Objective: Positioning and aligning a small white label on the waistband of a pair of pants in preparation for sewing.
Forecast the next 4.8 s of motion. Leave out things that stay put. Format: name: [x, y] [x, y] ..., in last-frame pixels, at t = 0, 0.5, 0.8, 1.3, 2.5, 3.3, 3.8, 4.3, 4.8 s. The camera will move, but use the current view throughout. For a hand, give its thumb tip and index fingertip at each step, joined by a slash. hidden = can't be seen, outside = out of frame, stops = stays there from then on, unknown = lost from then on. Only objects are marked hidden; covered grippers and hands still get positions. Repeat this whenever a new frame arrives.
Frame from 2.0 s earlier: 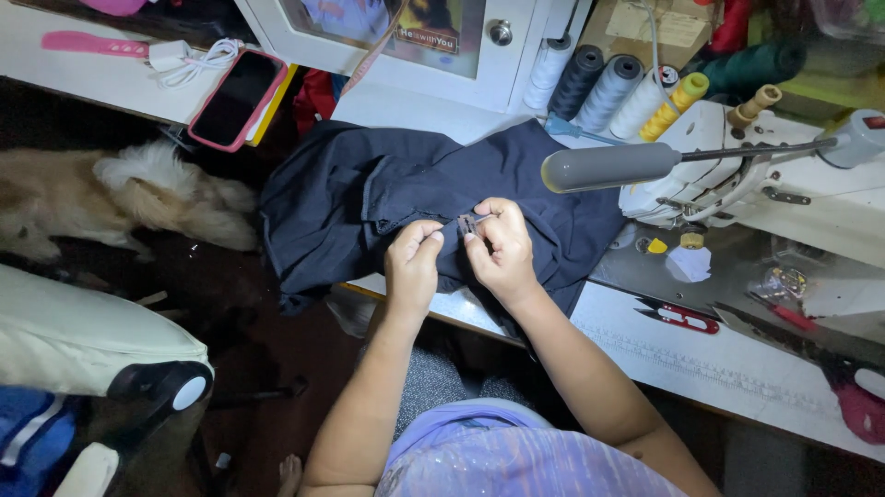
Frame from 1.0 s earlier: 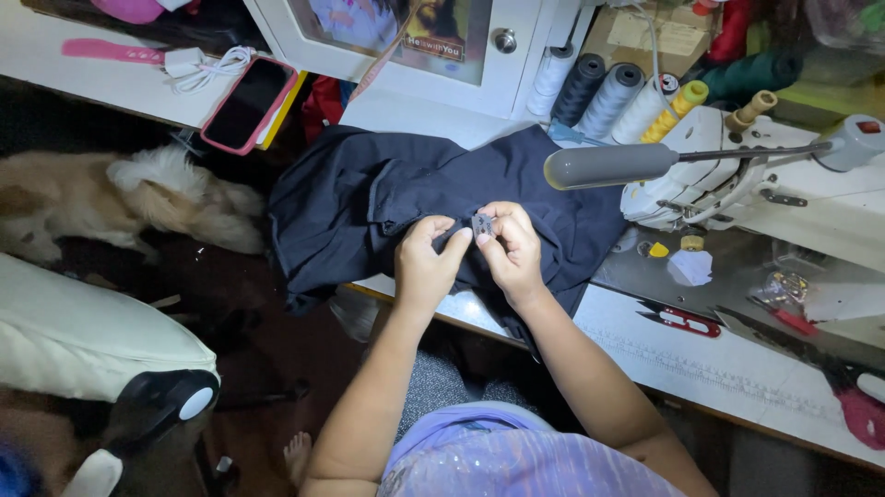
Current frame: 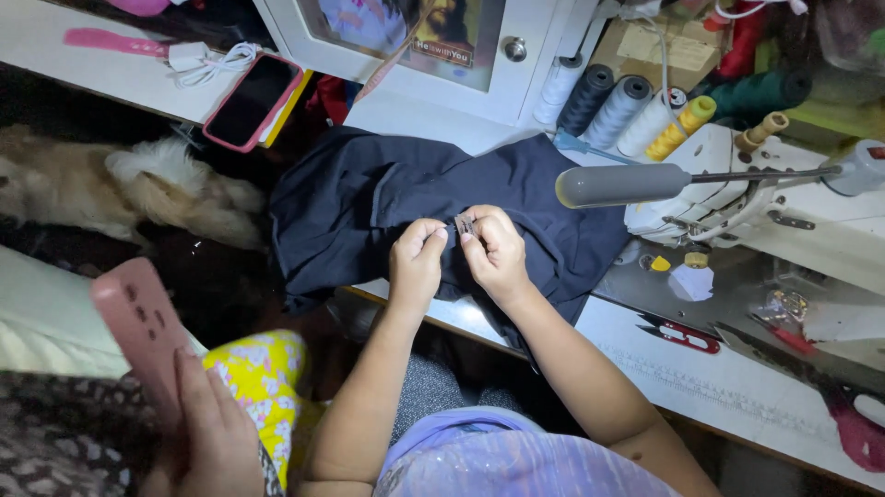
left hand: [440, 234]/[449, 231] [434, 233]/[443, 231] [434, 235]/[443, 232] [421, 234]/[429, 232] [439, 240]/[445, 242] [433, 242]/[440, 244] [428, 241]/[433, 242] [421, 242]/[427, 241] [436, 238]/[441, 239]

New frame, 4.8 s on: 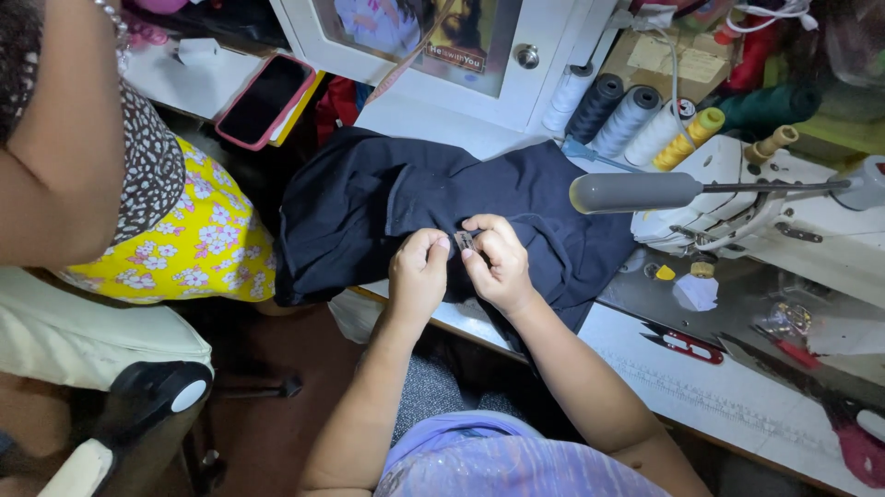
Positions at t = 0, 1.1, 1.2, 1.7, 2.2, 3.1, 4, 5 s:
metal razor blade: [463, 242] [461, 238] [464, 241] [464, 239] [473, 233] [468, 238] [466, 239] [482, 219]
left hand: [443, 239]/[448, 241] [440, 240]/[448, 245] [438, 240]/[444, 245] [438, 240]/[445, 246] [449, 243]/[448, 238] [446, 241]/[454, 246] [443, 240]/[451, 248] [414, 239]/[416, 211]
right hand: [466, 246]/[475, 259] [465, 240]/[473, 255] [465, 243]/[476, 256] [464, 242]/[473, 255] [472, 239]/[481, 252] [468, 242]/[479, 258] [466, 242]/[478, 256] [482, 225]/[481, 232]

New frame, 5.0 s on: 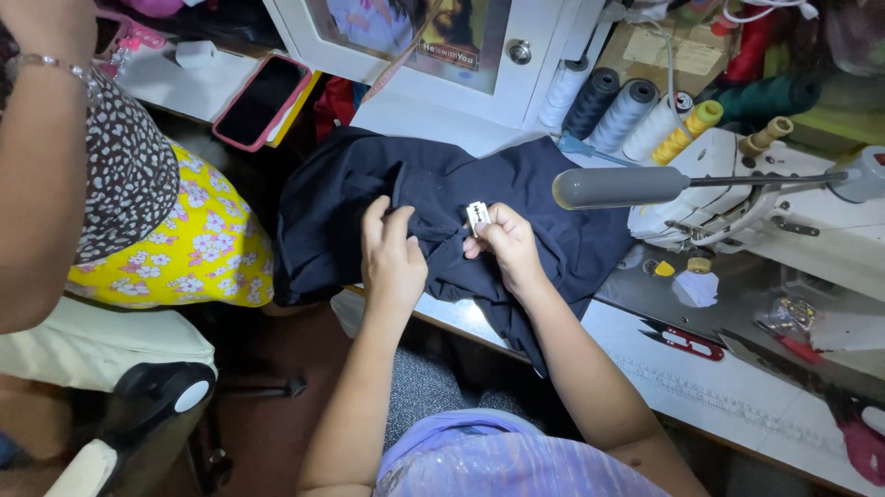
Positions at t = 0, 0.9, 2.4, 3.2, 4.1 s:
metal razor blade: [478, 218] [548, 196] [469, 239] [479, 234] [468, 238]
left hand: [410, 240]/[411, 211] [385, 219]/[401, 194] [442, 235]/[450, 245] [457, 238]/[455, 232] [441, 243]/[447, 240]
right hand: [478, 224]/[477, 231] [547, 202]/[549, 201] [471, 244]/[482, 259] [476, 237]/[480, 252] [468, 242]/[477, 257]

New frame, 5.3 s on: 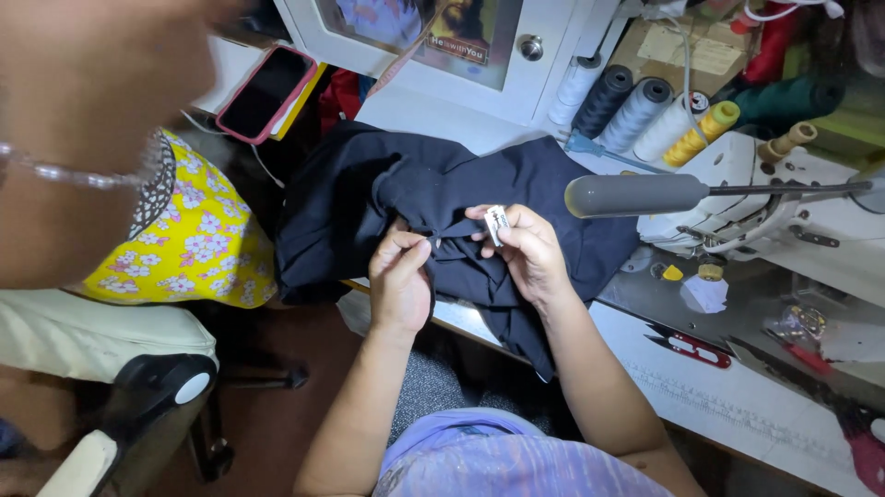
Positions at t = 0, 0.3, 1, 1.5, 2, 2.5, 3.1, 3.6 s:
metal razor blade: [496, 225] [509, 218] [518, 210] [473, 218] [475, 220] [460, 232] [448, 245] [448, 243]
left hand: [428, 239]/[424, 245] [429, 251]/[423, 244] [436, 235]/[394, 195] [433, 252]/[394, 214] [446, 248]/[428, 242] [434, 246]/[428, 242] [424, 248]/[430, 244] [421, 248]/[425, 258]
right hand: [500, 230]/[504, 238] [511, 223]/[510, 231] [520, 217]/[518, 223] [472, 222]/[476, 233] [473, 226]/[469, 232] [458, 238]/[464, 248] [449, 251]/[463, 263] [452, 250]/[464, 259]

